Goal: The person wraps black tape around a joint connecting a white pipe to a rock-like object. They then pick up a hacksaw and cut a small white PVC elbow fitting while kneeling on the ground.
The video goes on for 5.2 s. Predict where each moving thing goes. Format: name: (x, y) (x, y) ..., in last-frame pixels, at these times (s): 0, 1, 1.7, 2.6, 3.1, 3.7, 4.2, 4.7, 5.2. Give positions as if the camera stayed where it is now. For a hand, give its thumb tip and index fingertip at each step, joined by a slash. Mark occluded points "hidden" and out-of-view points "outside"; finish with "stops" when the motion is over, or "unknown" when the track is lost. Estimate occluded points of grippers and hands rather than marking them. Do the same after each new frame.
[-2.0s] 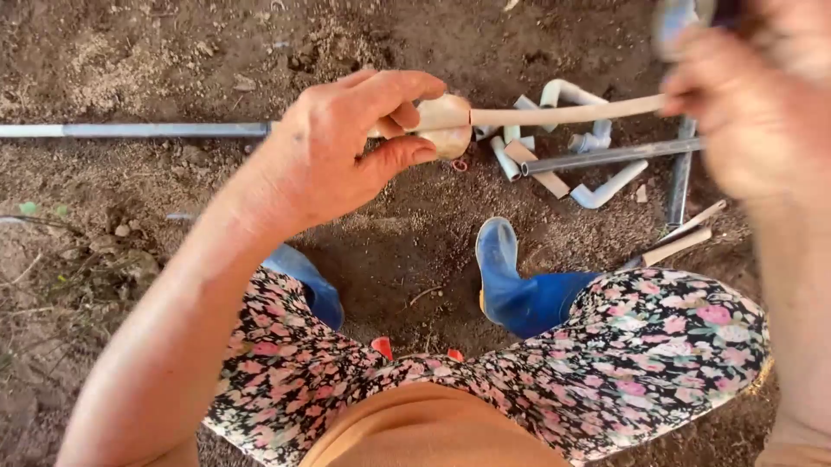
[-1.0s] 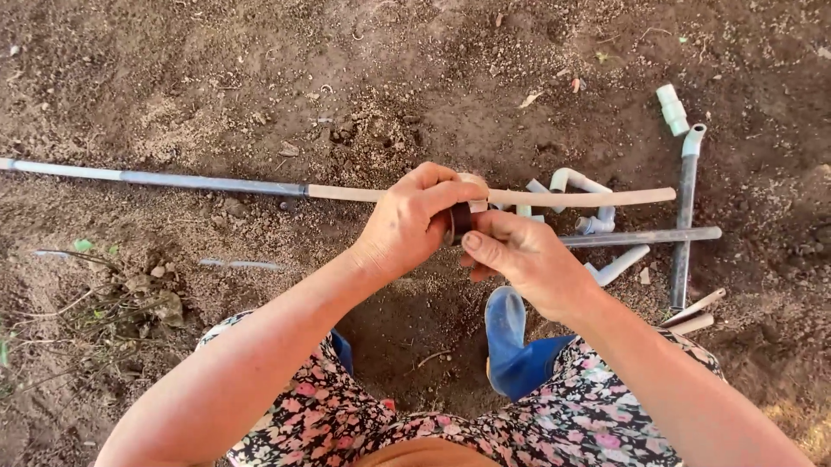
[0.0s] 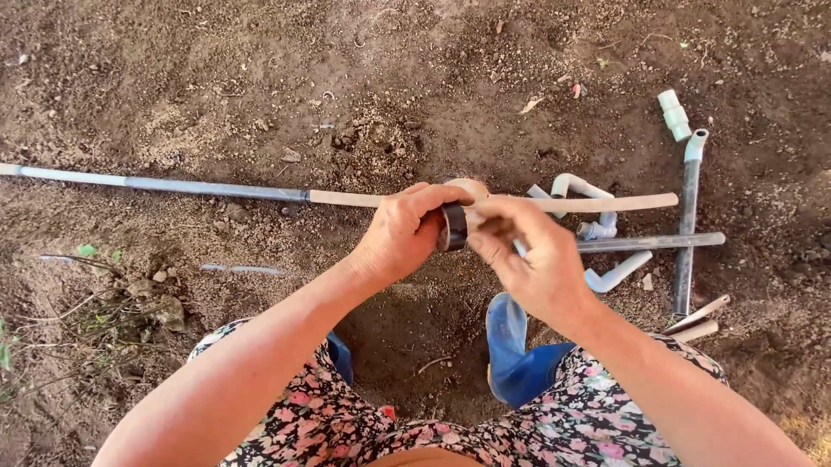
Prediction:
black tape roll: (452, 226) (446, 235) (444, 245) (454, 260) (453, 240) (454, 242) (446, 240) (441, 239) (411, 242)
left hand: (441, 206)/(468, 197) (441, 219)/(460, 210) (446, 231)/(463, 225) (457, 250)/(481, 220) (487, 262)/(486, 203) (485, 266)/(478, 208) (458, 246)/(459, 241) (457, 241)/(460, 241) (425, 246)/(426, 248)
right hand: (472, 234)/(469, 208) (480, 235)/(471, 215) (482, 231)/(477, 218) (496, 244)/(498, 228) (486, 240)/(492, 224) (491, 230)/(510, 212) (491, 219)/(501, 209) (472, 234)/(476, 223) (535, 176)/(534, 166)

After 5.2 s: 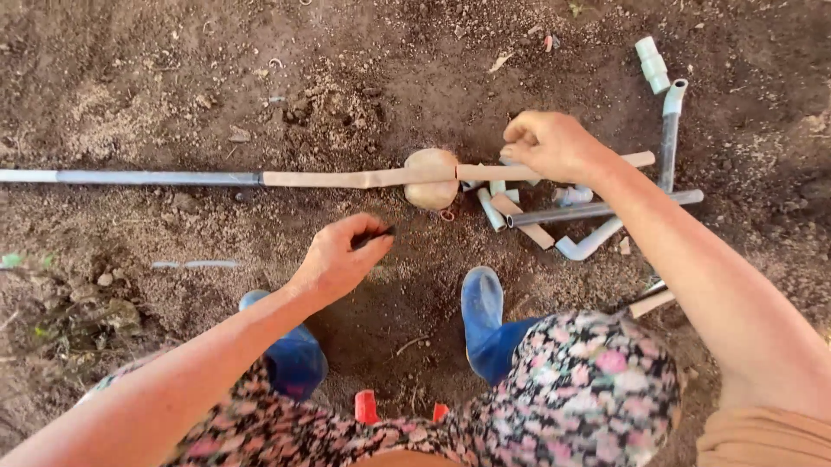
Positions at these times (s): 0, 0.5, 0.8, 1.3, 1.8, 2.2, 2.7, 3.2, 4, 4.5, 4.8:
black tape roll: (370, 237) (415, 176) (412, 182) (415, 185) (454, 220) (460, 221) (459, 218) stops
long beige and grey pipe: (364, 179) (360, 189) (359, 185) (366, 181) (369, 183) (370, 188) (372, 190) (370, 194) stops
left hand: (386, 242)/(388, 243) (426, 172)/(424, 175) (427, 179)/(424, 180) (429, 177)/(425, 178) (454, 205)/(454, 210) (460, 207)/(462, 207) (462, 207)/(463, 204) (459, 205)/(461, 203) (451, 207)/(456, 211) (455, 204)/(454, 204) (458, 215)/(449, 217)
right hand: (509, 153)/(509, 140) (459, 167)/(471, 168) (453, 167)/(463, 177) (459, 171)/(461, 171) (467, 178)/(465, 177) (466, 187)/(462, 185) (461, 189)/(456, 189) (465, 193)/(460, 196) (465, 195)/(460, 196) (462, 197)/(457, 198) (463, 197)/(461, 203)

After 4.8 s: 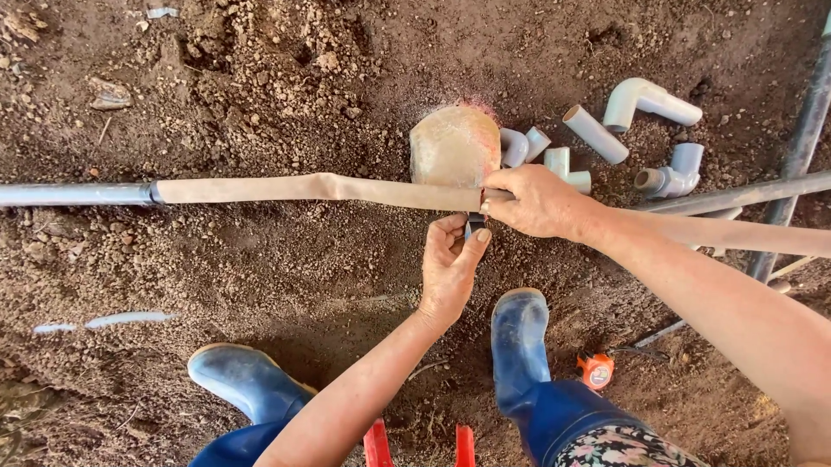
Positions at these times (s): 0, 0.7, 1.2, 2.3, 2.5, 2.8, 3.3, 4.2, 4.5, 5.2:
black tape roll: (474, 232) (488, 242) (502, 155) (483, 125) (475, 135) (478, 152) (463, 216) (466, 217) (467, 128) (471, 178)
left hand: (483, 233)/(466, 225) (495, 272)/(498, 260) (503, 179)/(510, 164) (494, 121)/(486, 116) (485, 128)/(476, 124) (486, 131)/(447, 131) (476, 209)/(469, 191) (476, 238)/(485, 241) (475, 143)/(481, 150) (462, 105)/(431, 116)
right hand: (491, 203)/(487, 211) (494, 196)/(478, 201) (481, 204)/(500, 207) (486, 205)/(486, 171) (477, 202)/(476, 170) (481, 204)/(478, 177) (492, 201)/(476, 187) (492, 190)/(484, 187) (491, 195)/(490, 192) (488, 203)/(462, 164)

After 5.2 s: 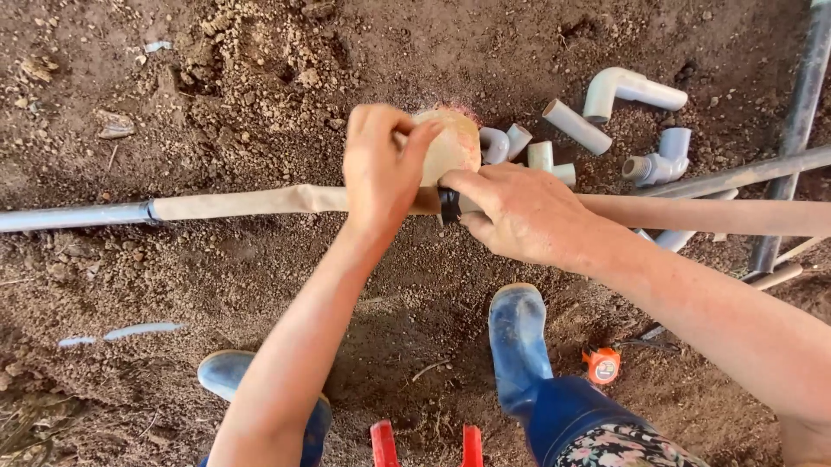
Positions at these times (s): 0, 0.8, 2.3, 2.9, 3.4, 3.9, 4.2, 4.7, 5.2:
black tape roll: (453, 185) (465, 222) (444, 225) hidden hidden (437, 239) (435, 243) (440, 238) (447, 250)
long beige and grey pipe: (305, 198) (314, 201) (312, 195) (314, 193) (310, 178) (310, 191) (307, 189) (305, 184) (293, 186)
left hand: (438, 119)/(412, 131) (467, 211)/(456, 180) (453, 224)/(464, 221) (450, 226)/(457, 225) (498, 286)/(502, 281) (419, 219)/(425, 219) (425, 219)/(424, 220) (423, 216)/(436, 209) (429, 226)/(432, 208)
right hand: (470, 209)/(444, 173) (460, 199)/(448, 188) (458, 217)/(461, 201) (454, 209)/(457, 194) (449, 193)/(453, 177) (466, 215)/(443, 184) (474, 207)/(449, 187) (472, 203)/(463, 190) (441, 230)/(428, 196)

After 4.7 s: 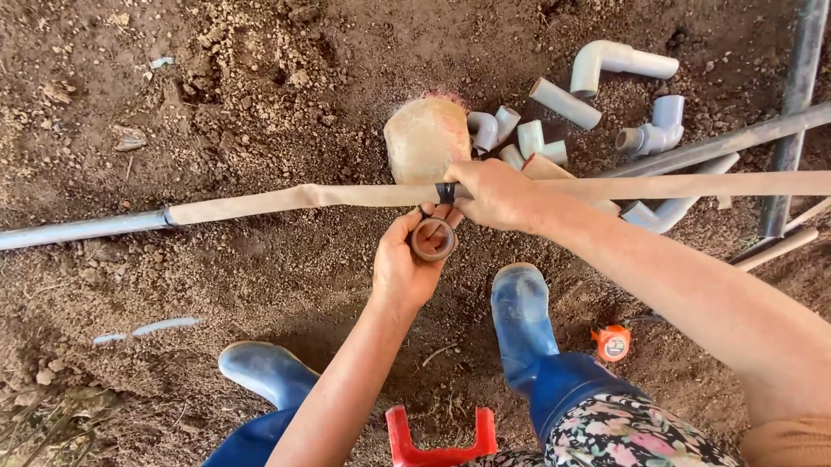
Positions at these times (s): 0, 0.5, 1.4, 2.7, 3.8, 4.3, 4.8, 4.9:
long beige and grey pipe: (309, 196) (298, 199) (298, 199) (189, 348) outside outside (40, 301) (52, 303)
left hand: (415, 218)/(427, 211) (422, 228)/(425, 211) (463, 311)/(456, 285) outside (95, 462)/(24, 400) (109, 395)/(65, 379) (172, 338)/(136, 315) (184, 329)/(151, 305)
right hand: (463, 204)/(454, 192) (426, 230)/(416, 199) (648, 257)/(650, 254) (652, 162)/(642, 124) outside outside (430, 460)/outside outside

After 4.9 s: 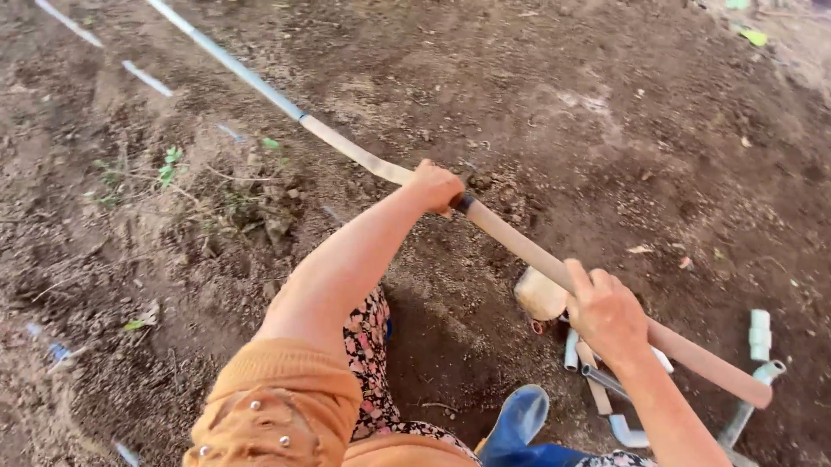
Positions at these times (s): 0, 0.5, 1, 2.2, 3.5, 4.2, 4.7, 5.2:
long beige and grey pipe: (377, 166) (378, 163) (373, 176) (368, 182) (330, 176) (330, 166) stops
left hand: (450, 215)/(452, 198) (446, 208)/(452, 194) (438, 217)/(433, 205) (418, 204)/(415, 196) (389, 193)/(389, 192) (411, 198)/(411, 182) (390, 199)/(389, 177) (373, 205)/(375, 188)
right hand: (570, 297)/(573, 266) (564, 288)/(574, 262) (721, 264)/(743, 254) (704, 356)/(695, 342) (554, 308)/(558, 301) unknown

